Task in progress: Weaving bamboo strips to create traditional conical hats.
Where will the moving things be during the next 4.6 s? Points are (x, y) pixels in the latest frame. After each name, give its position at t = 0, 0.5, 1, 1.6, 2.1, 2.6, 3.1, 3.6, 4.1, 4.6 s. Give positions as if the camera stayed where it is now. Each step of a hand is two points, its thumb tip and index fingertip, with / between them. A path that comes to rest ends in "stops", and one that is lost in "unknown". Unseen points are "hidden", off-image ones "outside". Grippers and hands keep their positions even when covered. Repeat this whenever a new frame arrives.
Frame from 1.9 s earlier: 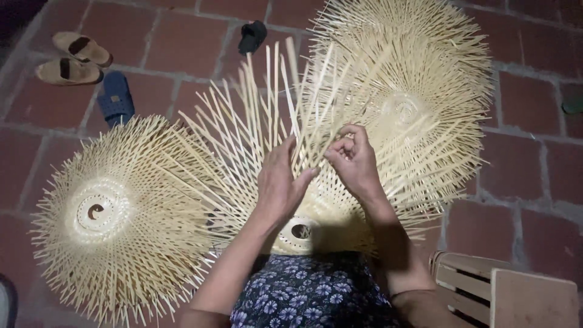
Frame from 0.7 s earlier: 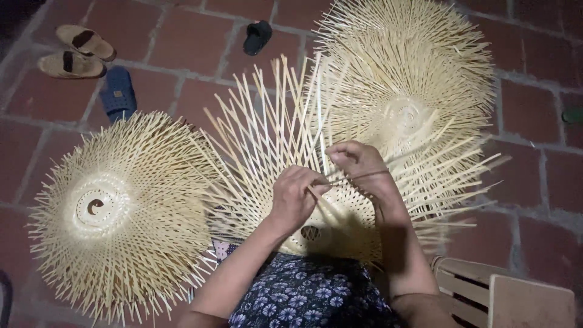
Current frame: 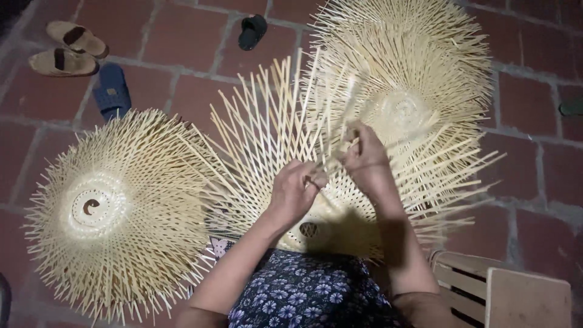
partly woven bamboo hat with long loose strips: (319, 199) (329, 198) (331, 200) (320, 203) (319, 202) (318, 200) (319, 202) (320, 201) (316, 199) (325, 152)
left hand: (323, 179)/(319, 180) (329, 184)/(328, 182) (324, 182)/(322, 181) (329, 185)/(328, 186) (327, 184)/(319, 177) (315, 167)/(307, 160) (324, 180)/(323, 179) (325, 185)/(327, 181) (316, 176)/(313, 167) (294, 136)/(295, 137)
right hand: (335, 153)/(338, 134) (337, 151)/(352, 118) (330, 156)/(338, 156) (323, 162)/(340, 169) (335, 157)/(335, 143) (328, 152)/(326, 149) (320, 165)/(320, 160) (322, 163)/(332, 164) (332, 153)/(329, 152) (364, 99)/(361, 107)

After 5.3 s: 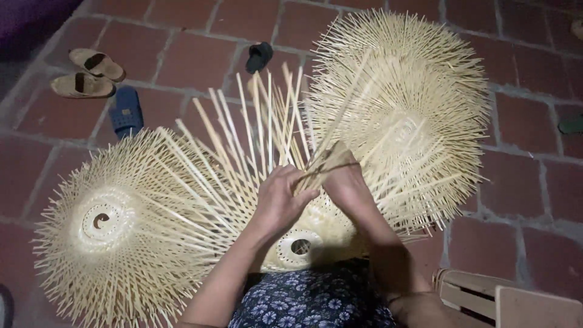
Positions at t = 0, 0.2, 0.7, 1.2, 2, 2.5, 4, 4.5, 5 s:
left hand: (318, 196)/(310, 183) (317, 189)/(310, 185) (317, 189)/(312, 176) (319, 190)/(315, 186) (322, 190)/(314, 179) (328, 193)/(326, 192) (327, 193)/(325, 191) (318, 187)/(310, 173) (307, 188)/(295, 192)
right hand: (328, 170)/(328, 171) (328, 161)/(327, 161) (336, 178)/(331, 172) (334, 166)/(332, 161) (335, 166)/(332, 162) (332, 163)/(335, 155) (332, 175)/(332, 170) (335, 167)/(338, 151) (337, 163)/(333, 159)

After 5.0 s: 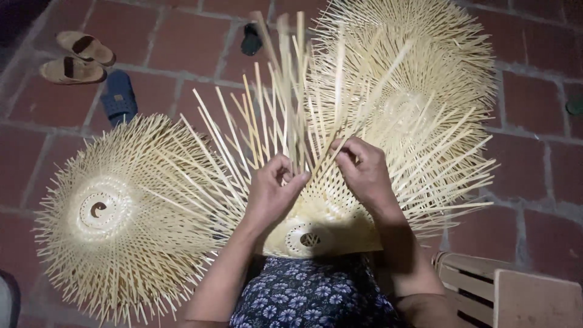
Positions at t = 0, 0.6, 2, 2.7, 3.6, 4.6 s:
partly woven bamboo hat with long loose strips: (315, 206) (318, 209) (321, 209) (319, 207) (325, 207) (327, 206)
left hand: (305, 180)/(293, 183) (326, 189)/(324, 184) (329, 187)/(323, 183) (327, 183)/(321, 180) (332, 186)/(333, 181) (334, 185)/(336, 184)
right hand: (336, 152)/(332, 148) (325, 169)/(329, 165) (336, 151)/(349, 122) (339, 165)/(342, 160) (328, 155)/(343, 157) (324, 169)/(330, 163)

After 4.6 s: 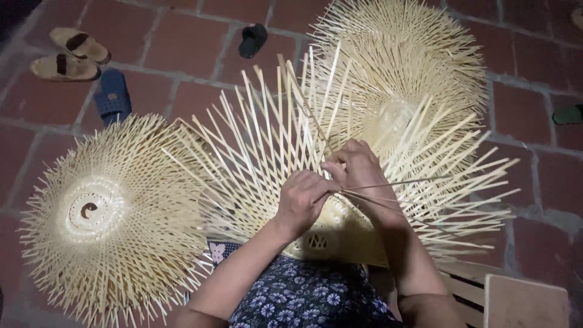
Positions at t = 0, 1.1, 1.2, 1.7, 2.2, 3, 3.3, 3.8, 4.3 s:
partly woven bamboo hat with long loose strips: (326, 208) (324, 182) (335, 152) (301, 198) (301, 205) stops
left hand: (334, 188)/(336, 186) (314, 156)/(310, 150) (314, 129)/(305, 132) (301, 171)/(295, 173) (307, 187)/(298, 181) (309, 181)/(305, 182) (312, 187)/(308, 178) (317, 188)/(317, 184) (313, 186)/(306, 183)
right hand: (323, 171)/(329, 166) (347, 134)/(341, 132) (384, 116)/(383, 115) (322, 150)/(321, 144) (322, 166)/(322, 165) (318, 175)/(321, 171) (323, 158)/(327, 145) (317, 170)/(319, 164) (321, 164)/(322, 156)

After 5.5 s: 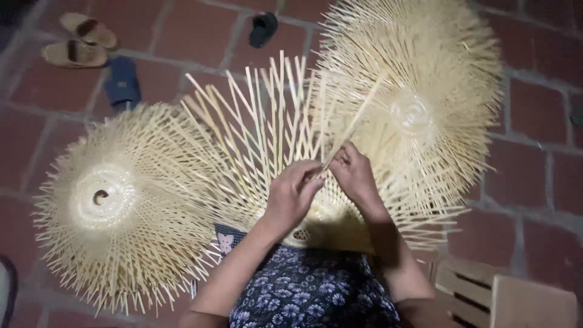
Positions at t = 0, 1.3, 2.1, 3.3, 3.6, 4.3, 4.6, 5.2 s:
left hand: (324, 182)/(320, 168) (327, 182)/(324, 187) (324, 188)/(321, 188) (302, 289)/(309, 264) unknown
right hand: (330, 160)/(333, 146) (319, 167)/(324, 163) (333, 165)/(333, 165) (332, 160)/(332, 154) (329, 159)/(328, 152) (332, 161)/(332, 151) (338, 160)/(340, 150) (333, 170)/(338, 166)

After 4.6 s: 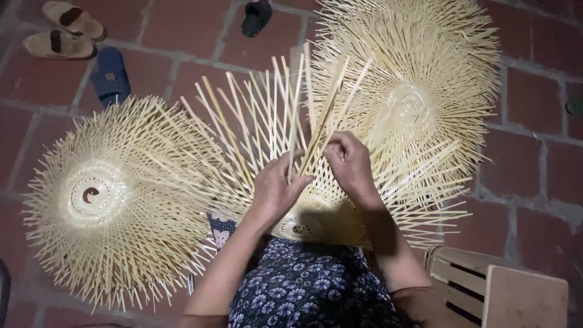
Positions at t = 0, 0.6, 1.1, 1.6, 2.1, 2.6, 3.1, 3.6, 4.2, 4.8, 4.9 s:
partly woven bamboo hat with long loose strips: (308, 197) (308, 196) (306, 196) (308, 196) (307, 198) (308, 196) (306, 196) (306, 194) (289, 186) (290, 193) (289, 194)
left hand: (310, 178)/(304, 166) (312, 179)/(308, 173) (308, 176)/(304, 175) (313, 179)/(310, 179) (314, 179)/(307, 174) (312, 179)/(310, 179) (309, 175)/(301, 168) (293, 164)/(274, 145) (284, 156)/(276, 148) (296, 176)/(288, 162) (297, 176)/(288, 156)
right hand: (329, 148)/(331, 138) (324, 159)/(329, 154) (326, 161)/(326, 153) (320, 156)/(321, 155) (325, 170)/(322, 163) (318, 153)/(320, 149) (318, 165)/(318, 159) (318, 148)/(321, 153) (315, 134)/(312, 141) (310, 146)/(320, 133) (311, 147)/(319, 137)

